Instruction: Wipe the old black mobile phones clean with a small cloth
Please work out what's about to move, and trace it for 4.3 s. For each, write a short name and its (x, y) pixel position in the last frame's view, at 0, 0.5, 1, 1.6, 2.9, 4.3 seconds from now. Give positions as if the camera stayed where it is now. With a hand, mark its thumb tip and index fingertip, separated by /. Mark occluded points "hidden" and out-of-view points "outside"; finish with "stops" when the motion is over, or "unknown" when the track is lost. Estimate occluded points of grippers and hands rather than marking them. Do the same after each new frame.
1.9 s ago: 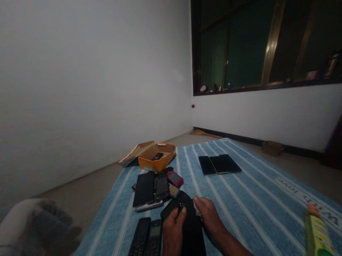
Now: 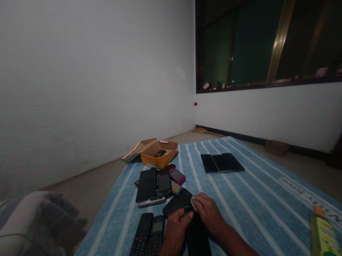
black smartphone: (198, 233) (198, 237) (190, 235) (182, 227) (186, 219) (200, 218)
small white cloth: (194, 204) (191, 207) (196, 206) (190, 220) (198, 216) (204, 207)
left hand: (195, 212)/(195, 220) (196, 212)/(195, 222) (189, 208)/(187, 219) (175, 201)/(177, 210) (176, 199)/(180, 211) (194, 219)/(192, 225)
right hand: (194, 199)/(193, 209) (192, 204)/(191, 214) (193, 198)/(195, 210) (187, 208)/(186, 220) (191, 208)/(198, 219) (207, 209)/(207, 214)

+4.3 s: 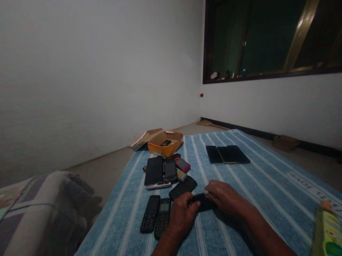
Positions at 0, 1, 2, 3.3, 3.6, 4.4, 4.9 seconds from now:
black smartphone: (203, 202) (204, 202) (206, 200) (204, 194) (206, 190) (203, 195) (204, 193)
small white cloth: (207, 193) (208, 189) (213, 187) (218, 177) (195, 191) (210, 180) (194, 192)
right hand: (209, 195)/(209, 199) (208, 191)/(210, 197) (214, 189)/(214, 194) (217, 177)/(213, 175) (197, 192)/(191, 190) (211, 180)/(205, 176) (200, 198)/(190, 188)

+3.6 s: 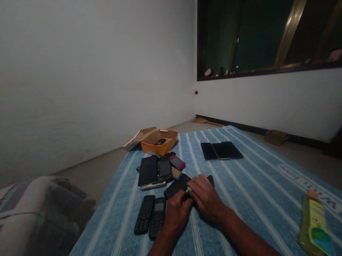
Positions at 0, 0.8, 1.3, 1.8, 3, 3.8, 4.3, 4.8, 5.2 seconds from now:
black smartphone: (201, 188) (198, 192) (199, 190) (199, 192) (197, 194) (198, 192) (198, 193) (196, 195) (203, 186)
small white cloth: (189, 189) (204, 177) (189, 191) hidden (204, 178) (208, 177) (193, 190) (194, 187) (188, 196)
right hand: (192, 190)/(186, 188) (205, 177)/(200, 174) (195, 196)/(185, 187) (195, 194)/(185, 186) (207, 181)/(198, 173) (212, 180)/(204, 172) (197, 190)/(188, 187) (196, 188)/(190, 190) (190, 196)/(182, 200)

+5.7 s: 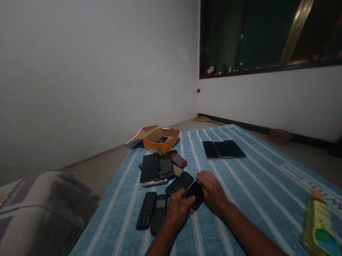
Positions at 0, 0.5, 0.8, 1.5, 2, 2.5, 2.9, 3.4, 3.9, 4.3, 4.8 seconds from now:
black smartphone: (197, 193) (204, 184) (204, 184) (204, 184) (198, 193) (205, 185) (197, 194) (205, 185) (197, 194) (200, 192) (201, 191)
small white cloth: (198, 181) (192, 185) (188, 188) (195, 183) (200, 179) (191, 193) (196, 181) (200, 178) (204, 176) (208, 174) (210, 174)
right hand: (201, 182)/(195, 183) (194, 193)/(188, 194) (190, 199)/(183, 198) (190, 196)/(184, 199) (205, 182)/(195, 179) (196, 194)/(185, 194) (202, 184)/(194, 182) (193, 195)/(186, 195) (202, 184)/(194, 183) (212, 178)/(202, 172) (214, 180)/(205, 171)

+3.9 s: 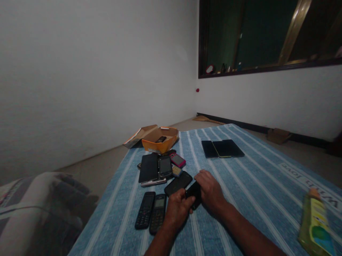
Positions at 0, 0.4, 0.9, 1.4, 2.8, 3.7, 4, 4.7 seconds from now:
black smartphone: (196, 193) (199, 191) (199, 190) (195, 188) (195, 191) (196, 187) (199, 184) (205, 187)
left hand: (195, 198)/(190, 202) (195, 197)/(190, 202) (195, 196)/(189, 202) (192, 195)/(188, 201) (192, 197)/(189, 203) (192, 196)/(189, 204) (189, 195)/(190, 201) (190, 203)/(194, 204)
right hand: (200, 184)/(193, 183) (211, 178)/(201, 172) (213, 179)/(203, 171) (212, 179)/(205, 169) (206, 181)/(195, 177) (200, 187)/(192, 188) (199, 191)/(189, 190) (200, 196)/(194, 200)

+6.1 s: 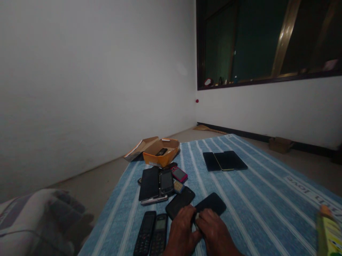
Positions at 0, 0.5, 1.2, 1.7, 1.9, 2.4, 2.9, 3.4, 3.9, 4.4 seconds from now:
black smartphone: (211, 206) (205, 211) (216, 214) (217, 214) (218, 214) (213, 218) (216, 216) (217, 217) stops
small white cloth: (197, 217) (210, 207) (198, 218) (197, 217) (197, 217) (199, 216) (200, 215) (200, 220) (199, 222) (198, 219)
left hand: (199, 227)/(199, 215) (195, 234)/(197, 218) (198, 234)/(202, 219) (199, 232)/(201, 208) (200, 232)/(200, 207) (199, 236)/(200, 211) (198, 238)/(201, 213) (199, 242)/(202, 215) (203, 234)/(203, 219) (202, 225)/(202, 215)
right hand: (201, 228)/(196, 229) (217, 214)/(207, 216) (202, 225)/(197, 229) (197, 225)/(193, 225) (199, 218)/(197, 221) (227, 207)/(220, 210) (207, 224)/(197, 225) (208, 224)/(196, 209) (205, 224)/(195, 210) (205, 223)/(196, 210)

